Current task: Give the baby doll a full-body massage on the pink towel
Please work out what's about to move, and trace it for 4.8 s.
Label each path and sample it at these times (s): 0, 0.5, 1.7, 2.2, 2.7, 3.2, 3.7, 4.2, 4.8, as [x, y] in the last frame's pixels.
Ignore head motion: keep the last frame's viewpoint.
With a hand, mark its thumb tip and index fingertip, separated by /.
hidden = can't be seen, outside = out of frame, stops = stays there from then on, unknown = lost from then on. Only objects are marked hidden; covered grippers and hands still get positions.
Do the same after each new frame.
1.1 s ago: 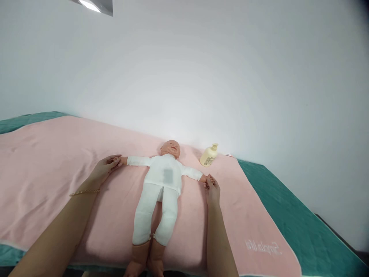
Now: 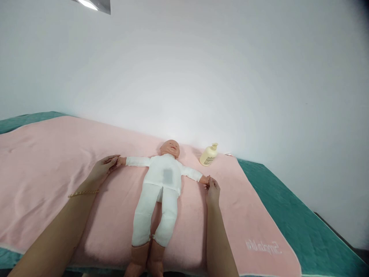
left hand: [119, 158]/[120, 157] [116, 156]/[119, 156] [102, 155]/[98, 153] [120, 213]/[115, 223] [127, 271]/[123, 238] [136, 273]/[130, 253] [120, 275]/[114, 249] [141, 229]/[138, 208] [155, 203]/[153, 185]
right hand: [210, 176]/[208, 178] [209, 177]/[211, 177] [216, 185]/[218, 183] [209, 179]/[211, 180] [208, 179]/[209, 179] [209, 180]/[210, 179] [210, 179]/[214, 175] [181, 187]/[179, 180] [174, 190]/[170, 184]

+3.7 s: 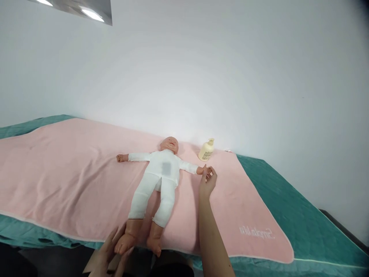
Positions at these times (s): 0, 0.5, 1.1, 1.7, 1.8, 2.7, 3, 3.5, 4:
left hand: [124, 247]/[119, 227] [141, 210]/[139, 192] [154, 189]/[152, 175] unknown
right hand: [206, 171]/[210, 167] [177, 177]/[176, 170] [171, 179]/[167, 174] [209, 174]/[209, 171] [211, 175]/[210, 172] [205, 173]/[209, 172] [189, 172]/[191, 167] [168, 178]/[168, 171] [167, 178]/[166, 172]

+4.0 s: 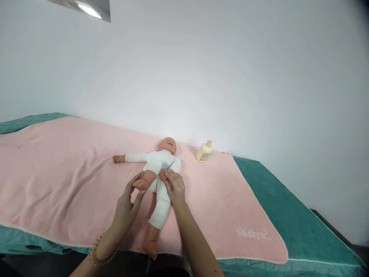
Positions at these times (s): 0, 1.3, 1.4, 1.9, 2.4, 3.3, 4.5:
left hand: [143, 189]/[139, 174] [117, 233]/[116, 213] [118, 236]/[118, 215] [118, 236]/[114, 215] [121, 228]/[118, 206] [143, 188]/[137, 171] unknown
right hand: [165, 180]/[164, 174] [205, 177]/[201, 174] [205, 177]/[202, 175] [201, 177]/[206, 175] [182, 178]/[184, 171] [170, 181]/[167, 173] [199, 177]/[206, 174]

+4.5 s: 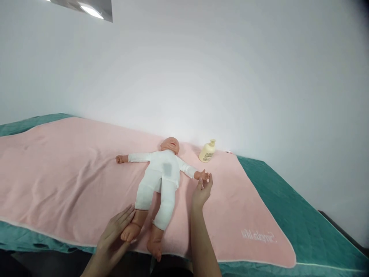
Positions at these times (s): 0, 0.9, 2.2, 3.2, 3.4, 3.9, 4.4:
right hand: [203, 178]/[210, 174] [204, 179]/[209, 177] [170, 182]/[168, 173] [195, 175]/[199, 171] [205, 176]/[207, 174] [207, 177]/[205, 177] [200, 174]/[204, 170]

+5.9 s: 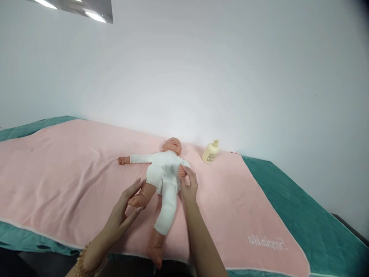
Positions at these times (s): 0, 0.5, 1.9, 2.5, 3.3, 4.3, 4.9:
left hand: [139, 205]/[138, 182] [127, 236]/[131, 212] [129, 228]/[133, 209] [145, 194]/[148, 178] [139, 195]/[139, 178] [120, 241]/[125, 220] [122, 242]/[127, 222]
right hand: [181, 175]/[183, 167] [207, 175]/[210, 173] [194, 175]/[199, 169] [176, 180]/[173, 172] [179, 178]/[178, 171] [206, 177]/[216, 177] [208, 179]/[215, 179]

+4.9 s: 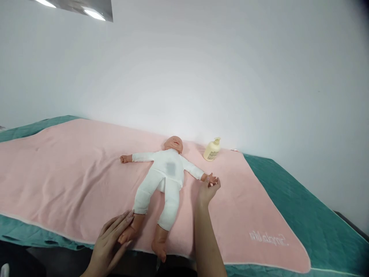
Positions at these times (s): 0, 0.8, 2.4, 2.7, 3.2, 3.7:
left hand: [127, 237]/[131, 219] [143, 209]/[144, 190] [134, 217]/[134, 196] [130, 230]/[131, 207] [132, 239]/[132, 217] [107, 190]/[110, 182]
right hand: [209, 177]/[217, 177] [183, 179]/[181, 171] [193, 175]/[200, 167] [206, 175]/[212, 169] unknown

